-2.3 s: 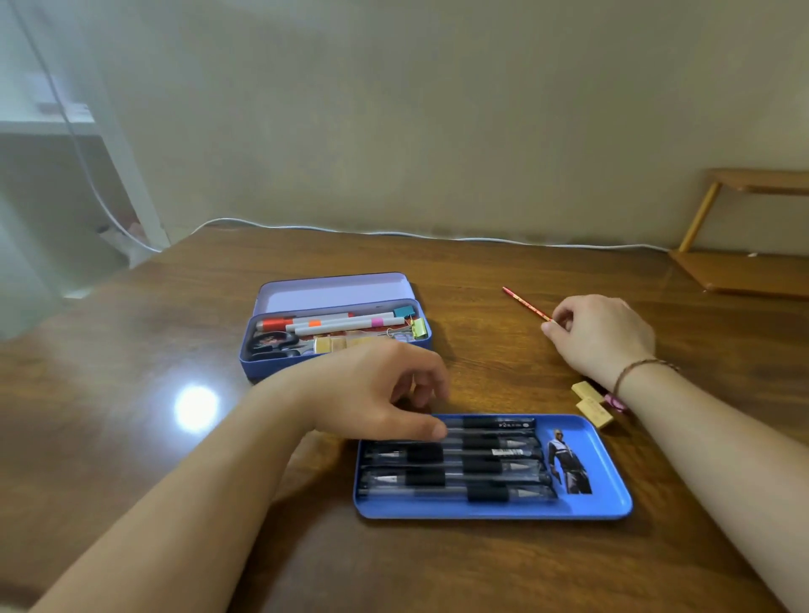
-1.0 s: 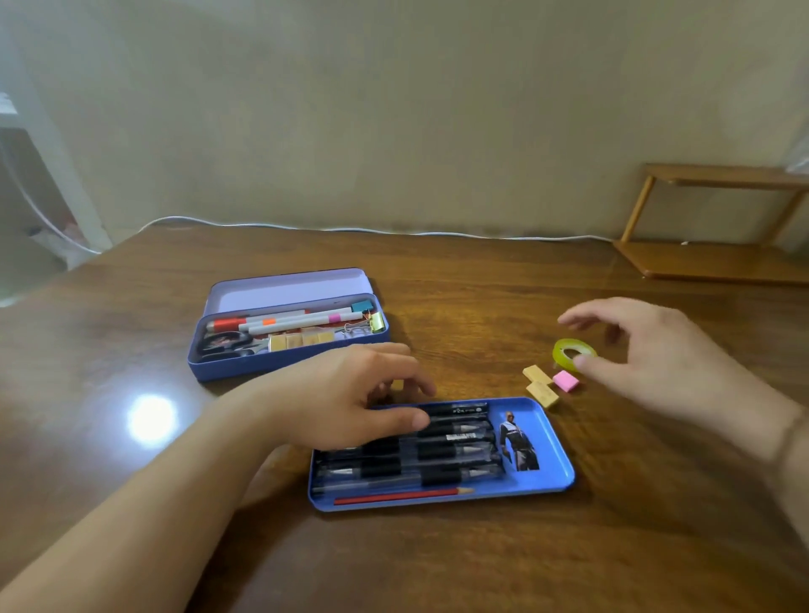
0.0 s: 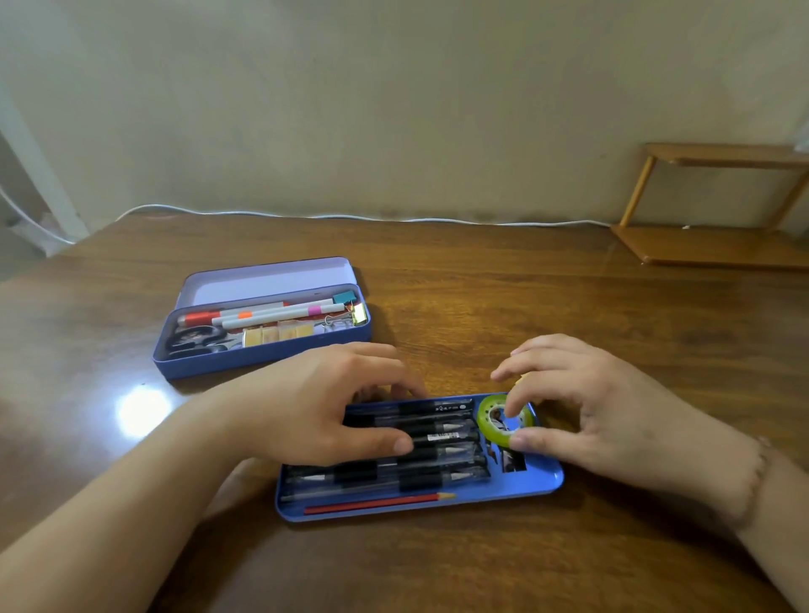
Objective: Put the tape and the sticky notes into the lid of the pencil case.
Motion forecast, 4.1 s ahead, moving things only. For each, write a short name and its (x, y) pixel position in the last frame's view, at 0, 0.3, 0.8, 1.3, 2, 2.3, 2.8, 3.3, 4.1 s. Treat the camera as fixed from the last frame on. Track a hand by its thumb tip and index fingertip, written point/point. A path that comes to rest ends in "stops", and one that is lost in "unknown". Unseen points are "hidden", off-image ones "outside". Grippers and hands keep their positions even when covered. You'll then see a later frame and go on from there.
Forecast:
yellow eraser: (532, 390) (532, 390) (526, 441) (508, 461) (494, 439) stops
yellow eraser: (522, 371) (522, 371) (522, 371) (522, 371) (530, 386) (529, 392) (527, 380) (532, 442) (522, 448)
blue pen tray: (420, 459) (420, 459) (420, 459) (420, 459) (420, 459) (420, 459) (418, 457) (409, 445) (409, 446)
left hand: (417, 438)/(438, 397) (416, 440)/(435, 398) (412, 438)/(433, 396) (412, 438)/(435, 395) (414, 438)/(435, 395) (415, 438)/(436, 396) (415, 449)/(439, 385) (411, 517)/(460, 354) (412, 513)/(461, 358)
right hand: (509, 441)/(503, 419) (543, 396)/(509, 353) (543, 450)/(498, 438) (521, 486)/(514, 458) (527, 378)/(508, 356) (546, 398)/(510, 379) (530, 408)/(499, 366) (554, 469)/(536, 449) (538, 469)/(519, 466)

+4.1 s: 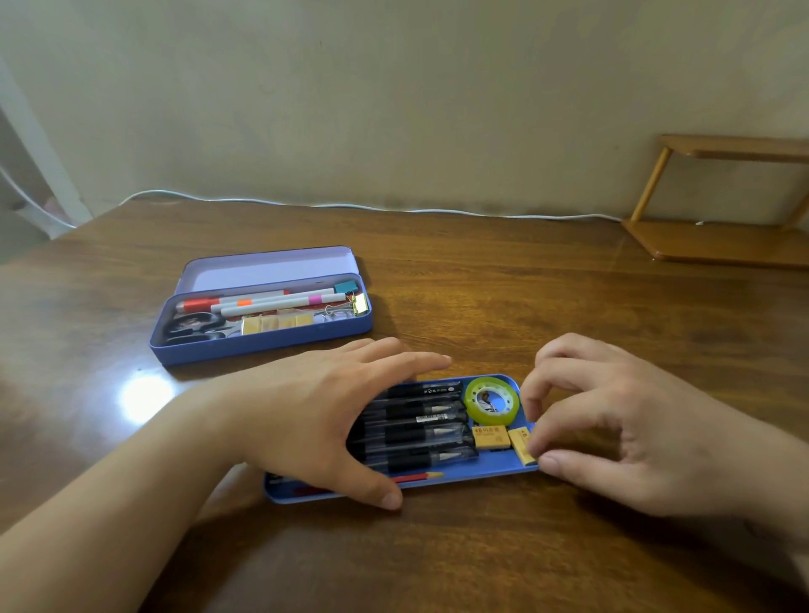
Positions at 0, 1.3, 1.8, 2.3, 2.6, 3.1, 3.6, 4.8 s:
pink eraser: hidden hidden (556, 370) (544, 368) (541, 367) (534, 357) (496, 460) (335, 306)
left hand: (407, 508)/(463, 351) (407, 506)/(461, 354) (407, 509)/(463, 354) (406, 507)/(463, 356) (406, 507)/(463, 356) (407, 505)/(461, 355) (403, 500)/(460, 354) (390, 506)/(453, 349)
right hand: (539, 468)/(520, 463) (546, 493)/(515, 471) (555, 376)/(543, 365) (554, 382)/(541, 361) (548, 366)/(538, 364) (531, 370)/(530, 361) (505, 474)/(501, 463) (522, 489)/(477, 359)

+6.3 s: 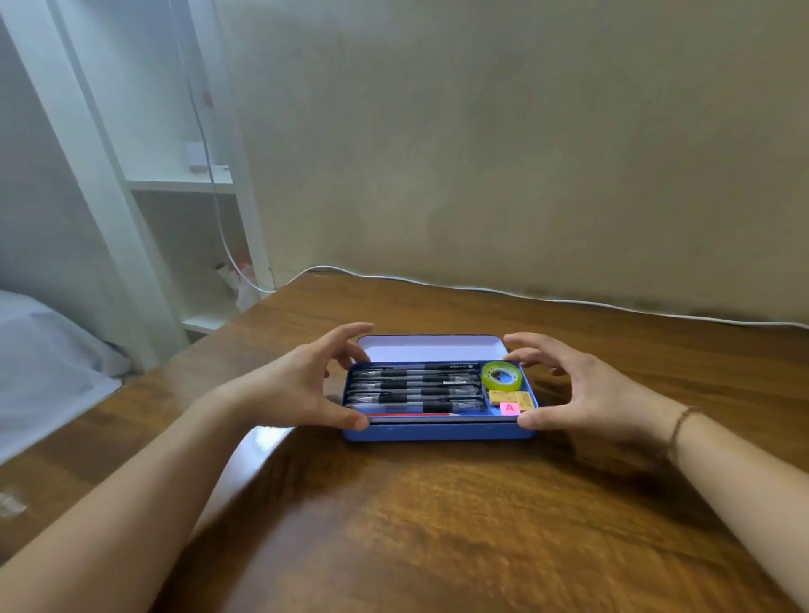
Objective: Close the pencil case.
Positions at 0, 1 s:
left hand: (364, 423)/(373, 327) (315, 309)/(350, 331)
right hand: (512, 421)/(499, 337) (566, 322)/(531, 321)

